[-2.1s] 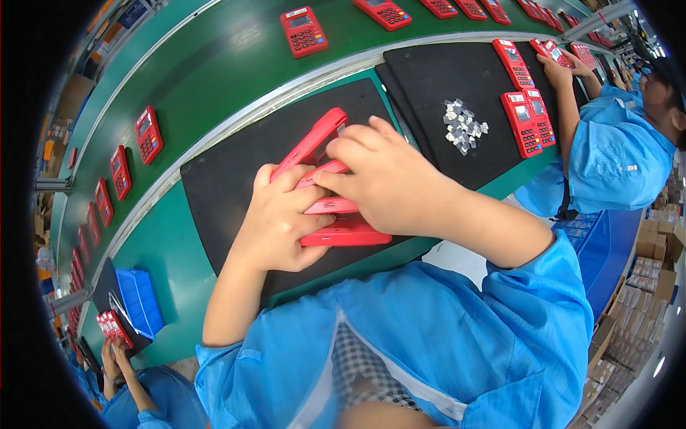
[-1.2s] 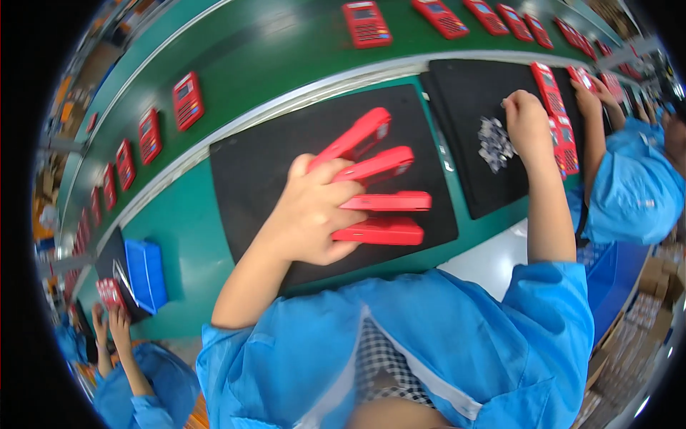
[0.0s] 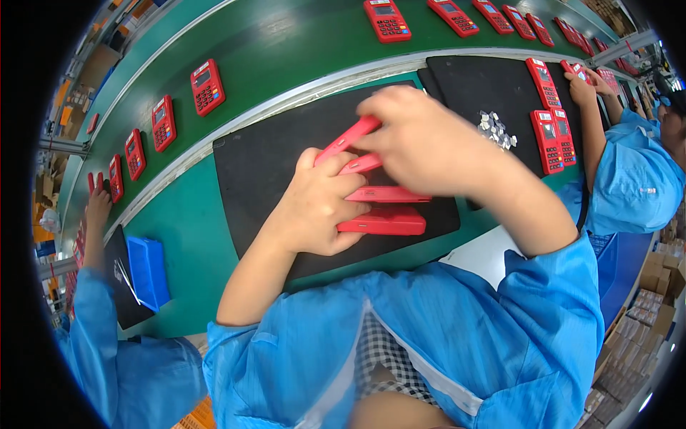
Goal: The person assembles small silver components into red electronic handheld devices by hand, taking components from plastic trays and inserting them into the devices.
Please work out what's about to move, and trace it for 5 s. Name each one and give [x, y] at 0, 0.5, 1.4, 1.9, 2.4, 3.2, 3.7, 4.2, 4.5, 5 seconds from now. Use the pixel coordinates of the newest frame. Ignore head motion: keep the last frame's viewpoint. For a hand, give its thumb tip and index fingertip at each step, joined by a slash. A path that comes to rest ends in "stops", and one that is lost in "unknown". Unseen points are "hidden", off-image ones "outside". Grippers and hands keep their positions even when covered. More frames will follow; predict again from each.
red handheld terminal: [348, 138] [335, 140] [337, 140] [330, 142] [329, 143] [331, 139] [331, 141] [324, 141] stops
red handheld terminal: [362, 164] [362, 163] [363, 163] [352, 166] [352, 168] [359, 164] [357, 162] [350, 163] stops
red handheld terminal: [387, 194] [376, 196] [380, 196] [366, 199] [367, 199] [374, 196] [349, 199] [340, 198] [360, 198] [370, 198]
red handheld terminal: [382, 222] [371, 229] [374, 230] [362, 231] [364, 232] [369, 230] [358, 234] [347, 234] [361, 232] [366, 234]
black tweezers: [443, 121] [436, 122] [438, 127] [409, 134] [409, 134] [409, 134] [409, 134] [409, 134] [409, 134] [457, 95]
left hand: [354, 227]/[362, 212] [338, 235]/[347, 217] [342, 240]/[348, 222] [334, 238]/[343, 216] [335, 239]/[344, 218] [340, 237]/[343, 221] [344, 237]/[339, 227] [331, 240]/[339, 220] [335, 240]/[338, 223] [332, 243]/[337, 226]
right hand: [392, 144]/[379, 130] [440, 132]/[447, 133] [437, 120]/[436, 112] [495, 123]/[496, 120] [481, 118]/[492, 120] [477, 109]/[478, 109] [373, 213]/[364, 201] [368, 219]/[348, 203] [388, 179]/[383, 169] [419, 134]/[420, 119]

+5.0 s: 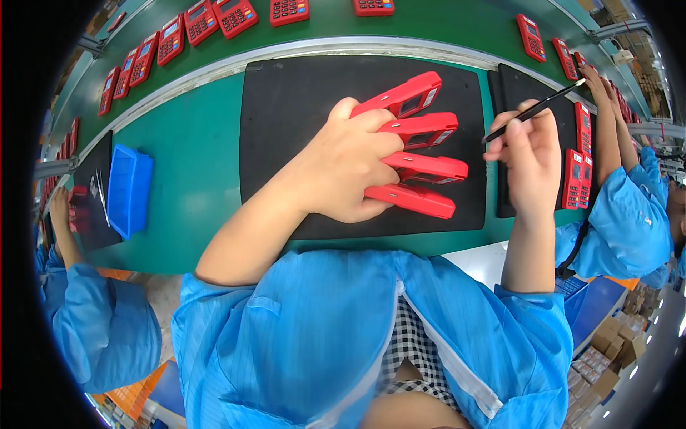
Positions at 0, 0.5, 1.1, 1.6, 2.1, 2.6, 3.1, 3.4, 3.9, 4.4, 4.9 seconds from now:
red handheld terminal: [399, 98] [401, 96] [399, 97] [391, 103] [387, 108] [398, 97] [404, 93] [405, 90] [402, 93] [395, 119] [392, 124]
red handheld terminal: [418, 131] [420, 127] [404, 131] [417, 132] [415, 135] [417, 129] [425, 124] [426, 121] [393, 112] [353, 102] [396, 120]
red handheld terminal: [426, 167] [409, 161] [415, 161] [432, 164] [433, 165] [429, 161] [430, 156] [435, 153] [375, 139] [307, 127] [243, 121]
red handheld terminal: [411, 199] [408, 197] [418, 199] [419, 198] [420, 200] [418, 197] [404, 187] [392, 181] [436, 127] [315, 99] [252, 112]
black tweezers: [533, 110] [471, 130] [453, 84] [438, 62] [432, 50] [476, 62] [464, 165] [427, 199] [460, 167] [490, 137] [490, 137]
left hand: [372, 199]/[385, 183] [374, 197]/[386, 182] [388, 195]/[386, 185] [383, 199]/[389, 184] [390, 198]/[385, 186] [389, 194]/[385, 181] [381, 191]/[390, 176] [383, 190]/[390, 176] [416, 147]/[421, 147] [301, 105]/[321, 106] [243, 121]/[261, 122]
right hand: [492, 128]/[495, 115] [428, 149]/[432, 135] [416, 113]/[418, 98] [416, 96]/[411, 82] [405, 84]/[402, 71] [423, 95]/[422, 81] [416, 183]/[421, 173] [409, 186]/[404, 180] [475, 145]/[482, 128] [399, 120]/[430, 95] [404, 119]/[424, 95]

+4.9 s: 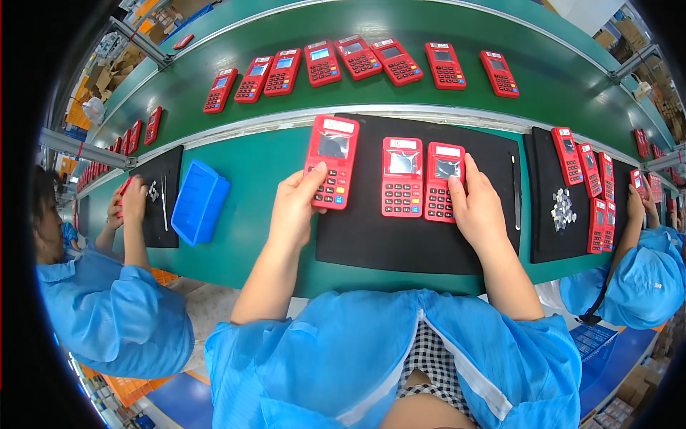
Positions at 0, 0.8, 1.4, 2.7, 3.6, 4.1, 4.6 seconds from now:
red handheld terminal: [444, 182] [470, 183] [487, 181] stops
red handheld terminal: [327, 169] [384, 158] [416, 162] stops
red handheld terminal: [330, 162] [342, 157] [378, 157] stops
left hand: [324, 169]/[337, 172] [326, 150]/[333, 164] [369, 197]/[366, 181] [390, 209]/[416, 166] stops
right hand: [455, 179]/[470, 157] [479, 201]/[489, 175] [485, 221]/[499, 188] [443, 234]/[467, 185] stops

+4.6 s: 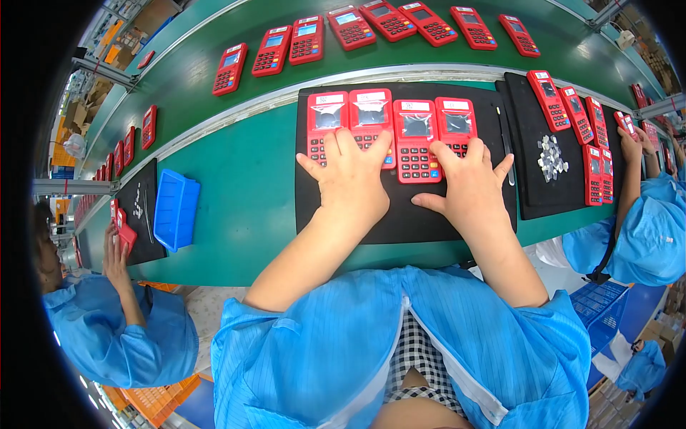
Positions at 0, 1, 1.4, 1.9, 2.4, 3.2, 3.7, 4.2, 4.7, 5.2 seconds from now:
red handheld terminal: [457, 130] [457, 130] [457, 130] [457, 130] [390, 158] [247, 40] [264, 36] stops
red handheld terminal: [417, 142] [417, 142] [417, 142] [417, 142] [347, 172] [222, 62] [237, 55] stops
red handheld terminal: [372, 125] [372, 125] [372, 125] [372, 125] [301, 171] [200, 73] [214, 62] stops
red handheld terminal: [328, 127] [328, 127] [328, 127] [328, 127] [260, 180] [183, 86] [194, 73] stops
black rectangular mat: [406, 164] [406, 164] [406, 164] [406, 164] [339, 196] [225, 90] [256, 167] [311, 185] stops
red handheld terminal: [388, 20] [388, 20] [388, 20] [388, 20] [388, 20] [388, 20] [388, 20] [388, 20] [450, 23] [505, 3]
red handheld terminal: [428, 24] [428, 24] [428, 24] [428, 24] [428, 24] [428, 24] [428, 24] [428, 24] [428, 24] [499, 0]
red handheld terminal: [519, 35] [519, 35] [519, 35] [519, 35] [519, 35] [519, 35] [519, 35] [519, 35] [569, 39] [530, 25]
left hand: [362, 180]/[381, 135] [365, 181]/[383, 135] [363, 183]/[382, 136] [321, 200]/[280, 156] [253, 226]/[257, 207] [170, 126]/[173, 120] [156, 198]/[155, 168] [407, 86]/[378, 102] [450, 32]/[423, 27] outside/[502, 6]
right hand: [425, 202]/[439, 147] [426, 200]/[439, 147] [425, 202]/[437, 149] [499, 146]/[506, 148] [442, 192]/[464, 172] [290, 35]/[293, 39] [362, 135]/[358, 113] [557, 91]/[559, 87] [536, 55]/[547, 60] [511, 2]/[498, 21]

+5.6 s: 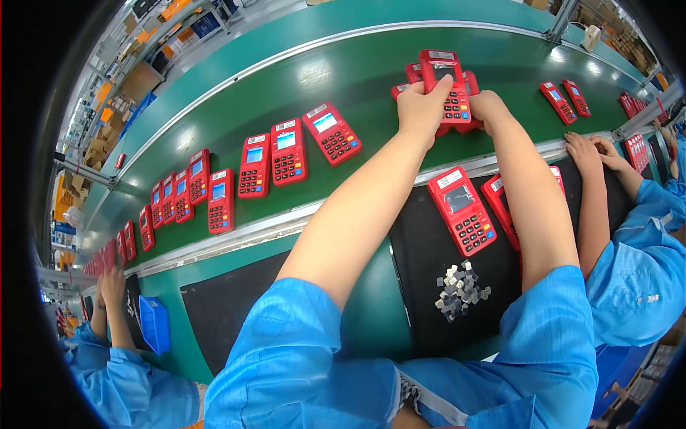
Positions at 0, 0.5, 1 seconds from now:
red handheld terminal: [445, 88] [429, 104] [279, 380]
red handheld terminal: [407, 102] [343, 197] [284, 296]
red handheld terminal: [469, 102] [469, 103] [304, 238]
red handheld terminal: [418, 77] [360, 198] [295, 344]
left hand: [444, 76]/[446, 85] [425, 106]/[422, 108] [280, 365]/[278, 356]
right hand: [447, 102]/[455, 109] [463, 90]/[447, 97] [298, 248]/[302, 221]

